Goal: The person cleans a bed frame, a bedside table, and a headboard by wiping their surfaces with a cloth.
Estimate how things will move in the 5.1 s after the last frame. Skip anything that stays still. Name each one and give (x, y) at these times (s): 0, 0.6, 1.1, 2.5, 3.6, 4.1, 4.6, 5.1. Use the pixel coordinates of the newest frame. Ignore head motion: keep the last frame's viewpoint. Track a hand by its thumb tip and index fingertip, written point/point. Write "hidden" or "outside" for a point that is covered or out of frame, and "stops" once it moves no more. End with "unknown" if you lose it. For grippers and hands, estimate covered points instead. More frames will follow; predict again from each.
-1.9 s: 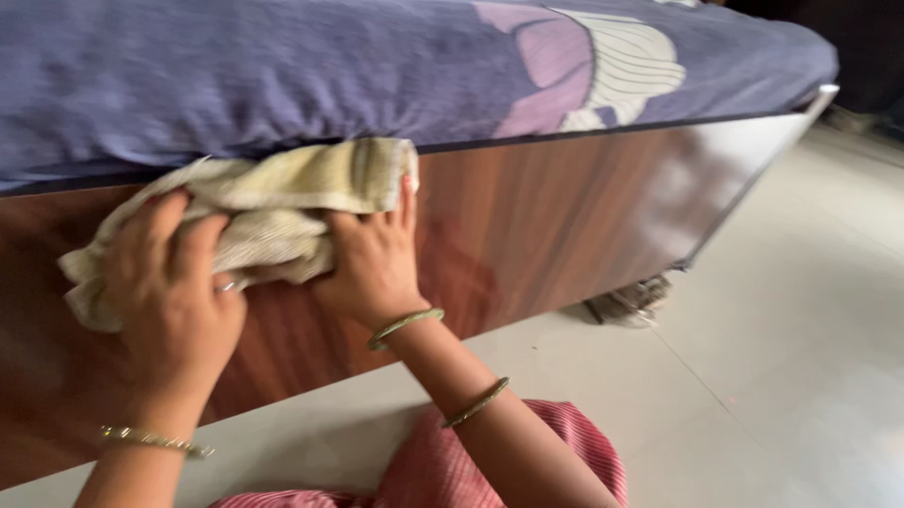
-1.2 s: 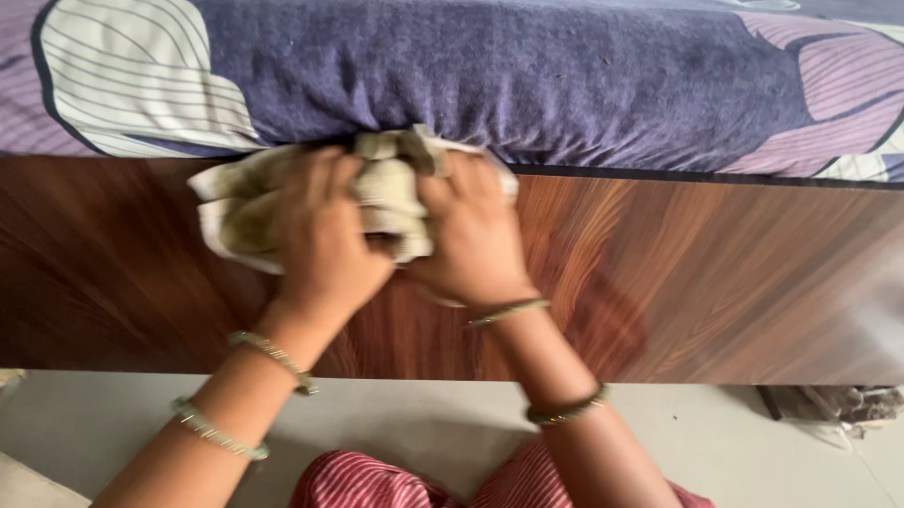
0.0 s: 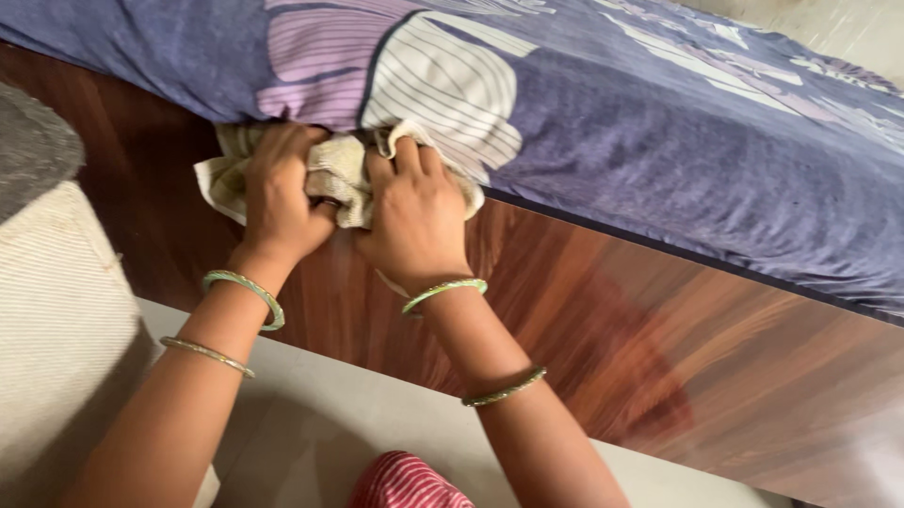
pale yellow cloth: (339, 176) (672, 275) (685, 284) (781, 310) (705, 276) (694, 275) (386, 183) (564, 371)
left hand: (333, 183)/(325, 138) (679, 286)/(688, 243) (673, 292)/(690, 245) (756, 325)/(778, 286) (725, 285)/(720, 253) (675, 292)/(691, 255) (381, 190)/(369, 171) (564, 392)/(547, 341)
right hand: (369, 226)/(374, 174) (682, 301)/(709, 262) (681, 308)/(718, 269) (774, 342)/(817, 304) (730, 304)/(746, 276) (695, 307)/(724, 266) (411, 237)/(427, 166) (568, 401)/(591, 373)

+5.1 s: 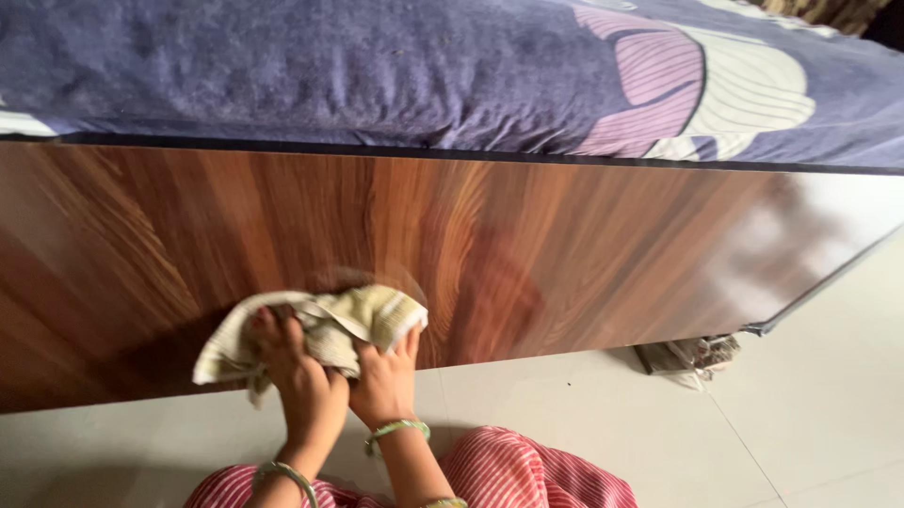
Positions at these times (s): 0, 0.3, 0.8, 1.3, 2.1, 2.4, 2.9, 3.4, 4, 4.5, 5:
pale yellow cloth: (318, 332) (317, 252) (299, 342) (279, 201) (428, 187) (481, 295) (166, 304) (441, 241) (184, 274) (192, 168) (517, 195)
left hand: (330, 352)/(283, 308) (306, 289)/(275, 216) (302, 372)/(287, 316) (267, 243)/(247, 170) (392, 212)/(393, 158) (474, 323)/(494, 291) (120, 336)/(74, 267) (404, 263)/(364, 197) (110, 292)/(76, 230) (195, 191)/(95, 129) (473, 201)/(479, 158)
right hand: (334, 361)/(347, 323) (313, 290)/(371, 228) (303, 376)/(340, 328) (295, 239)/(359, 174) (439, 229)/(515, 185) (481, 326)/(513, 302) (174, 355)/(217, 292) (435, 288)/(479, 243) (204, 335)/(235, 263) (226, 217)/(226, 151) (501, 237)/(548, 159)

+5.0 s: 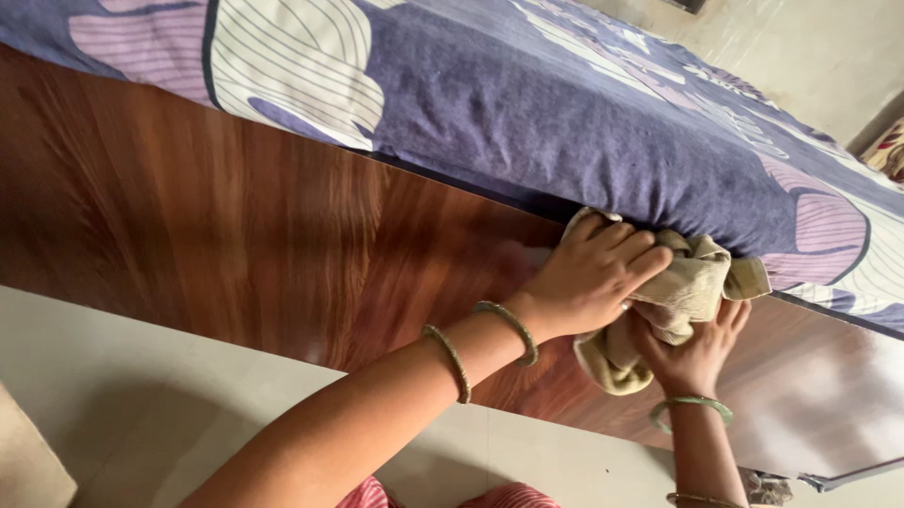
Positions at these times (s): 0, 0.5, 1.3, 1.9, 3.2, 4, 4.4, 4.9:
pale yellow cloth: (671, 289) (379, 188) (580, 391) (381, 363) (513, 217) (246, 144) (464, 226) (503, 239)
left hand: (637, 284)/(663, 254) (344, 180)/(339, 134) (549, 396)/(578, 364) (380, 378)/(379, 341) (513, 230)/(497, 185) (229, 145)/(212, 100) (468, 238)/(461, 166) (464, 243)/(500, 195)
right hand: (632, 317)/(699, 266) (336, 227)/(384, 164) (538, 409)/(548, 395) (381, 369)/(374, 346) (502, 239)/(542, 199) (278, 172)/(259, 87) (472, 255)/(498, 188) (469, 249)/(544, 195)

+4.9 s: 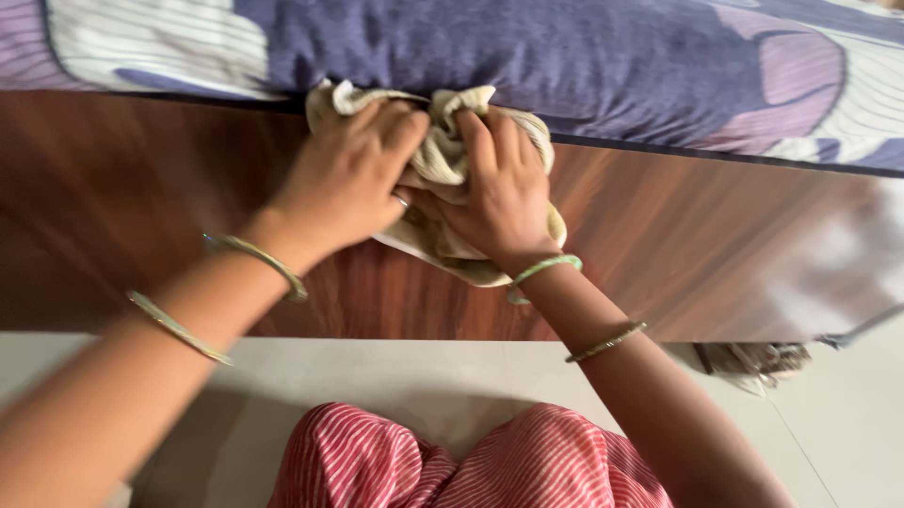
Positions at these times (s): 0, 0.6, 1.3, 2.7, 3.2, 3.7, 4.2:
pale yellow cloth: (435, 169) (338, 164) (236, 149) (221, 155) outside hidden outside
left hand: (401, 183)/(418, 121) (278, 163)/(273, 104) (180, 181)/(189, 126) (175, 176)/(221, 147) outside unknown
right hand: (404, 189)/(463, 110) (349, 176)/(351, 97) (237, 170)/(248, 98) (216, 161)/(199, 141) outside unknown

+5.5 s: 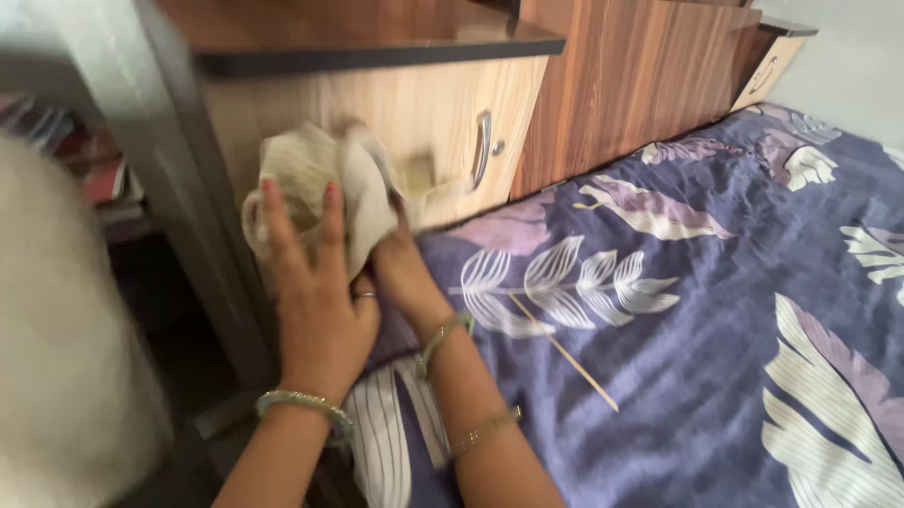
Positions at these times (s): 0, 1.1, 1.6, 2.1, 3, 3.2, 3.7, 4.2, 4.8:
pale yellow cloth: (339, 190) outside outside (361, 28) outside outside outside (354, 1) outside
left hand: (365, 282)/(329, 183) outside (349, 18)/outside outside (338, 49)/(335, 9) (325, 22)/outside (299, 3)/outside (375, 41)/outside (306, 20)/outside
right hand: (368, 223)/(358, 189) outside (343, 18)/outside (354, 15)/(374, 7) (352, 14)/outside (340, 14)/outside (308, 1)/outside (383, 16)/outside outside

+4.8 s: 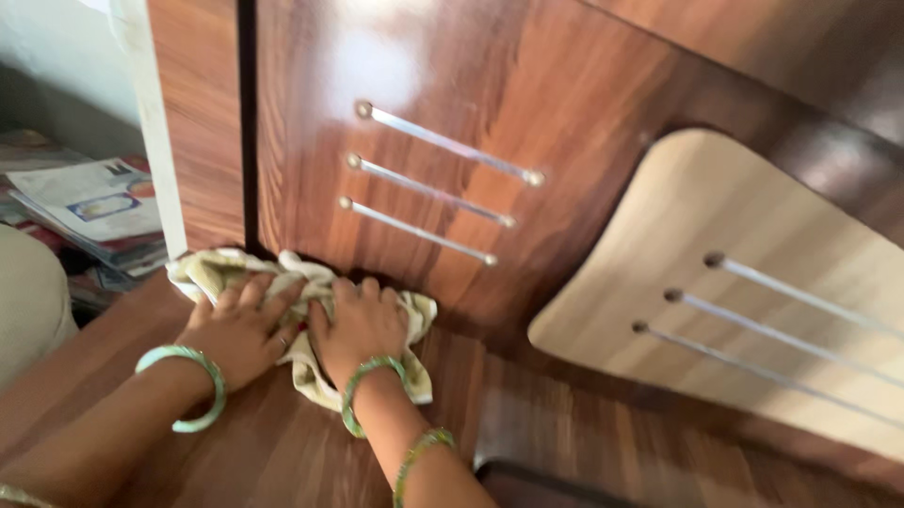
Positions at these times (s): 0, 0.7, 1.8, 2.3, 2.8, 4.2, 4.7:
pale yellow cloth: (308, 313) (302, 323) (548, 427) (541, 420) (538, 414) (327, 351) (238, 398)
left hand: (295, 326)/(295, 274) (300, 345)/(295, 291) (525, 454)/(534, 426) (549, 450)/(540, 408) (551, 448)/(545, 407) (289, 319)/(311, 289) (165, 351)/(204, 310)
right hand: (313, 306)/(337, 295) (316, 330)/(341, 302) (564, 455)/(566, 412) (561, 431)/(566, 408) (559, 424)/(570, 408) (253, 350)/(304, 301) (135, 396)/(224, 322)

